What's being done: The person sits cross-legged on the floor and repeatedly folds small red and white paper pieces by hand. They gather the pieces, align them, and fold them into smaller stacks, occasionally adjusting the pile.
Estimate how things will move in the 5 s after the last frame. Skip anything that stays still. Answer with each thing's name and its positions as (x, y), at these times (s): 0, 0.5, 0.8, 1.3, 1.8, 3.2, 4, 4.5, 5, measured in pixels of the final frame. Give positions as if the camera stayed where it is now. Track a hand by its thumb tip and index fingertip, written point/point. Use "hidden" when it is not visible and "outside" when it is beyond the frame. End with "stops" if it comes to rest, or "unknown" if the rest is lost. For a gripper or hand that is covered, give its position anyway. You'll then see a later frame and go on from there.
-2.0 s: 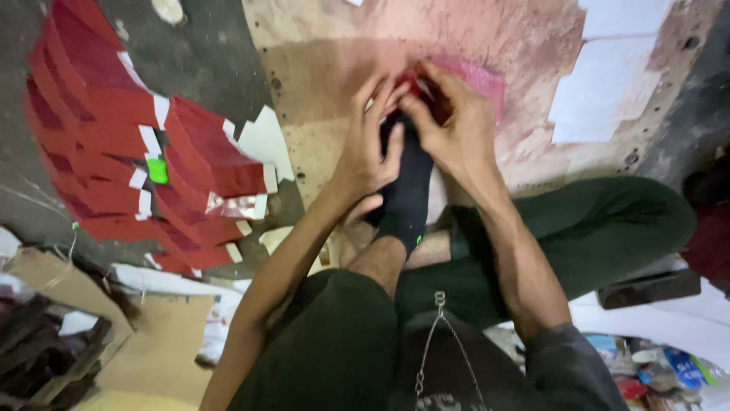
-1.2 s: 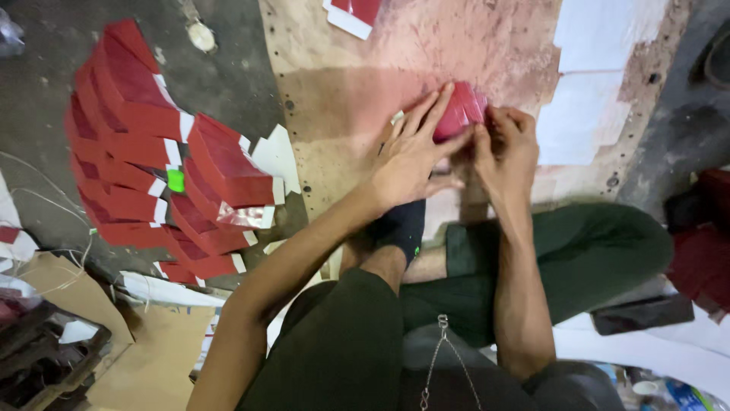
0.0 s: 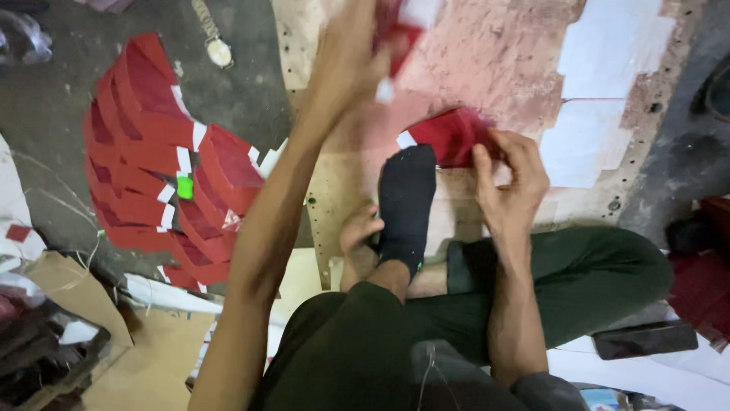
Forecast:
stack of folded red paper pieces: (449, 137) (458, 112) (458, 112) (458, 112) (458, 112) (458, 112) (458, 112) (458, 112) hidden
small bunch of red and white paper pieces: (399, 37) (435, 161) (438, 156) (449, 149) (443, 143) (441, 145) (437, 148) (432, 138) (435, 140)
left hand: (394, 41)/(385, 4) (422, 167)/(424, 142) (412, 172)/(416, 148) (412, 153)/(439, 128) (414, 151)/(437, 127) (430, 188)/(428, 145) (431, 184)/(426, 136) (427, 181)/(426, 140) (424, 185)/(423, 144)
right hand: (482, 142)/(493, 127) (442, 158)/(455, 159) (438, 161)/(457, 170) (448, 158)/(464, 148) (521, 156)/(546, 141) (457, 144)/(478, 128) (459, 136)/(467, 123) (444, 142)/(461, 117) (455, 134)/(473, 117)

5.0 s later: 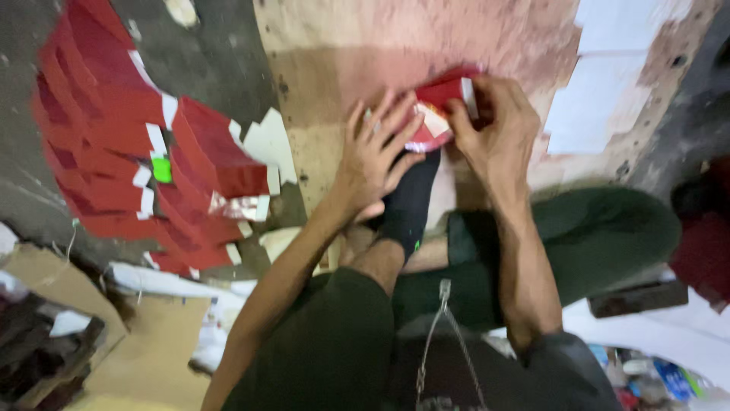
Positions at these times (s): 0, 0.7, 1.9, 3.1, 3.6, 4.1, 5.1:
small bunch of red and white paper pieces: (433, 114) (433, 120) (413, 122) (414, 125) (414, 121) (411, 119) (407, 120)
left hand: (420, 162)/(419, 117) (420, 161)/(412, 109) (407, 165)/(398, 113) (407, 165)/(394, 112) (405, 165)/(393, 114) (402, 160)/(392, 117) (397, 157)/(388, 117)
right hand: (454, 105)/(476, 86) (458, 89)/(465, 82) (429, 97)/(441, 86) (432, 109)/(441, 90) (430, 102)/(437, 82) (417, 104)/(425, 89) (391, 130)/(417, 86)

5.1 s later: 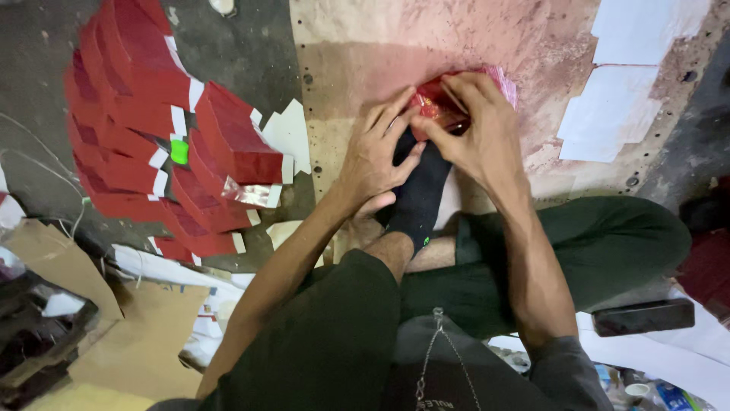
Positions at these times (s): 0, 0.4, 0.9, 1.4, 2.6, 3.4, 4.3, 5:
stack of folded red paper pieces: (495, 82) (495, 82) (495, 82) (495, 82) (495, 82) (495, 82) (477, 99) (485, 108)
left hand: (420, 143)/(415, 102) (421, 141)/(418, 97) (422, 140)/(418, 100) (413, 137)/(412, 103) (408, 128)/(413, 99) (405, 118)/(407, 80) (452, 134)/(449, 92) (463, 106)/(468, 95)
right hand: (419, 113)/(448, 71) (450, 89)/(465, 72) (426, 100)/(449, 68) (438, 95)/(456, 78) (427, 100)/(445, 70) (430, 99)/(445, 69) (508, 96)/(516, 92) (499, 98)/(517, 67)

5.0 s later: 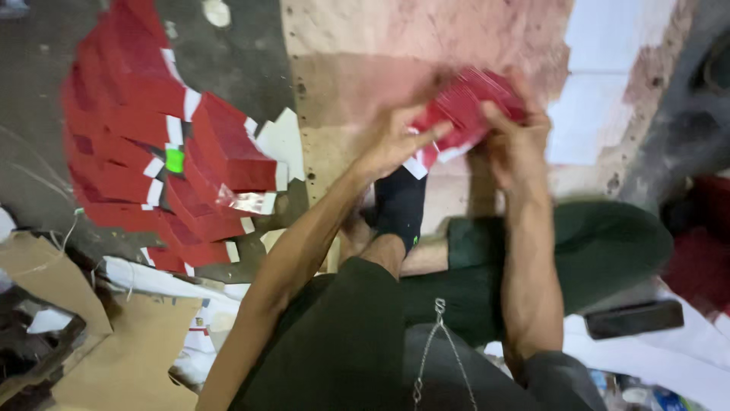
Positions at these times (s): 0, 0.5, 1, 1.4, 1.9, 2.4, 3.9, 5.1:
stack of folded red paper pieces: (465, 112) (456, 123) (451, 73) (433, 104) (434, 95) (464, 113) (417, 69) (371, 86)
left hand: (447, 112)/(451, 101) (450, 122)/(459, 95) (423, 124)/(445, 65) (439, 125)/(414, 56) (407, 104)/(404, 79) (450, 133)/(442, 106) (420, 79)/(407, 65) (366, 119)/(375, 115)
right hand: (479, 103)/(495, 73) (518, 82)/(566, 60) (397, 173)/(445, 100) (450, 104)/(471, 38) (433, 129)/(468, 60) (520, 73)/(489, 86) (436, 98)/(490, 59) (414, 56)/(421, 25)

